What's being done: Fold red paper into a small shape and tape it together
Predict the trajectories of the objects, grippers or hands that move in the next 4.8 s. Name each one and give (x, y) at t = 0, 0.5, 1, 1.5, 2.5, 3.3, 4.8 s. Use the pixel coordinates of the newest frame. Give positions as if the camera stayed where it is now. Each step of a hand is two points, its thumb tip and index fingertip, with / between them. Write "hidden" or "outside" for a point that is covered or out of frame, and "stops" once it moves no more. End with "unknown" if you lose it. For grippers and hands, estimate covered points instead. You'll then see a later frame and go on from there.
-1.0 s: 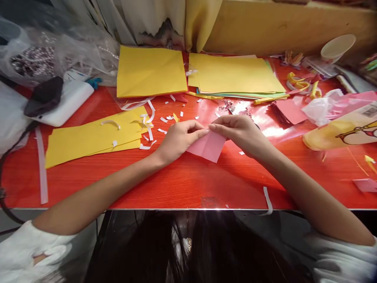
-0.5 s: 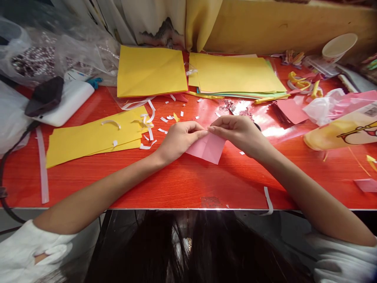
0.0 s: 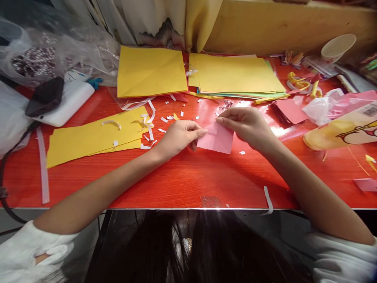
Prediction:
pink paper square: (217, 137) (212, 143) (210, 136) (208, 139) (206, 142) (204, 151) (205, 156)
left hand: (209, 131)/(203, 141) (213, 133)/(210, 138) (210, 125)/(207, 132) (210, 126)/(205, 134) (208, 129)/(202, 136) (214, 134)/(209, 140) (207, 139)/(204, 143)
right hand: (217, 120)/(218, 127) (212, 124)/(215, 133) (215, 116)/(205, 128) (210, 132)/(212, 139) (209, 135)/(222, 144) (207, 148)/(199, 141) (200, 149)/(210, 156)

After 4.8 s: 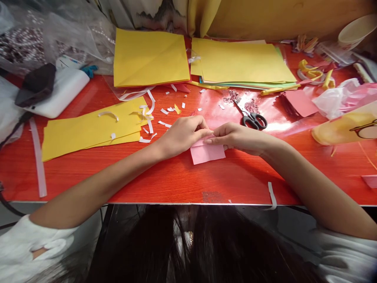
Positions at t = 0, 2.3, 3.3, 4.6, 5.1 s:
pink paper square: (207, 150) outside (318, 83) (319, 87) (319, 87)
red paper square: (301, 102) hidden outside (198, 69) outside
right hand: (202, 143)/(213, 150) outside (314, 89)/(300, 92) (218, 111)/(219, 115) unknown

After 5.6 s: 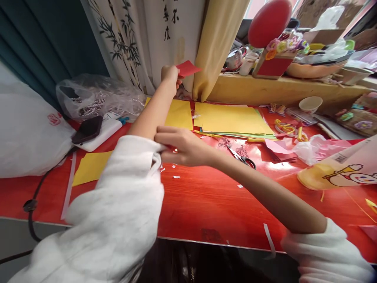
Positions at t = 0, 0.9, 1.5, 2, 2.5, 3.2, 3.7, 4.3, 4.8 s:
red paper square: (187, 69) (213, 151) (204, 162) (203, 166) (203, 167) (204, 157) (208, 167) (202, 176) (203, 177)
left hand: (179, 71)/(181, 70) (206, 153)/(201, 158) (195, 154)/(195, 150) (198, 158)/(203, 157) (198, 157)/(198, 155) (193, 162)/(203, 152) (197, 175)/(211, 163) (203, 162)/(202, 159) (205, 163)/(201, 169)
right hand: (159, 151)/(171, 153) (213, 154)/(208, 155) (209, 159)/(204, 160) (211, 158)/(205, 164) (211, 160)/(203, 159) (221, 151)/(213, 159) (208, 164)/(196, 158) (202, 169)/(198, 174) (197, 179)/(196, 182)

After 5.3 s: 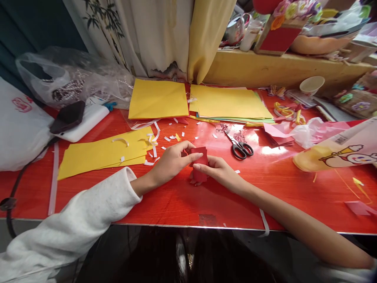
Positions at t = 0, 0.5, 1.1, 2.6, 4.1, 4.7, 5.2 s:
red paper square: (200, 164) (199, 161) (199, 161) (198, 158) (199, 146) stops
left hand: (202, 153)/(196, 156) (201, 154)/(195, 158) (199, 153)/(195, 158) (201, 152)/(190, 159) (198, 147)/(192, 154) stops
right hand: (194, 166)/(194, 173) (191, 172)/(195, 178) (191, 178)/(194, 179) (191, 174)/(191, 163) (206, 154)/(208, 132) (207, 151)/(206, 137) (206, 152)/(203, 141)

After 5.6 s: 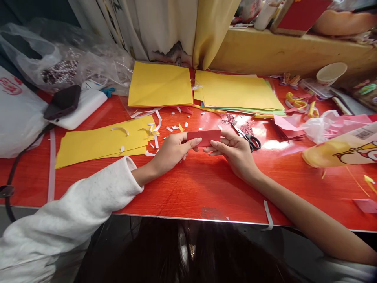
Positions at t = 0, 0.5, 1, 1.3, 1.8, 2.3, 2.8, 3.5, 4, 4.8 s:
red paper square: (204, 138) (204, 139) (204, 139) (204, 139) (203, 141) (202, 141) (203, 142) (206, 135) (195, 121) (211, 147)
left hand: (202, 138)/(196, 148) (202, 138)/(195, 149) (202, 137)/(195, 149) (202, 138)/(194, 149) (209, 150)/(197, 154) (208, 147)/(195, 154) (208, 150)/(197, 158) (203, 138)/(195, 146) (186, 121)/(181, 133) (203, 138)/(190, 149)
right hand: (212, 143)/(209, 135) (211, 142)/(209, 137) (211, 143)/(206, 137) (210, 143)/(206, 139) (209, 146)/(209, 139) (205, 151)/(204, 150) (208, 149)/(207, 155) (214, 139)/(211, 147) (219, 134)/(216, 145) (203, 152)/(205, 159)

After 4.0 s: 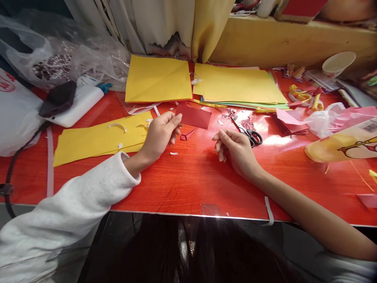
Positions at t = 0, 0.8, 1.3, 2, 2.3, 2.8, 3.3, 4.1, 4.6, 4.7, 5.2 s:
red paper square: (194, 116) (210, 143) (204, 147) (203, 152) (203, 153) (203, 152) (202, 153) (204, 155) (203, 157) (204, 157) (201, 161)
left hand: (184, 116)/(179, 129) (203, 133)/(189, 145) (199, 137)/(201, 137) (200, 138)/(206, 132) (206, 141)/(207, 140) (205, 142)/(207, 138) (203, 141)/(207, 140) (202, 144)/(208, 141) (202, 146)/(208, 144) (202, 146)/(208, 145) (203, 145)/(202, 151)
right hand: (219, 130)/(216, 141) (202, 148)/(204, 155) (212, 136)/(210, 138) (211, 138)/(206, 142) (212, 137)/(204, 141) (212, 137)/(204, 140) (211, 137)/(203, 140) (210, 138)/(209, 148) (208, 140)/(205, 147) (208, 140)/(205, 147) (205, 143)/(205, 152)

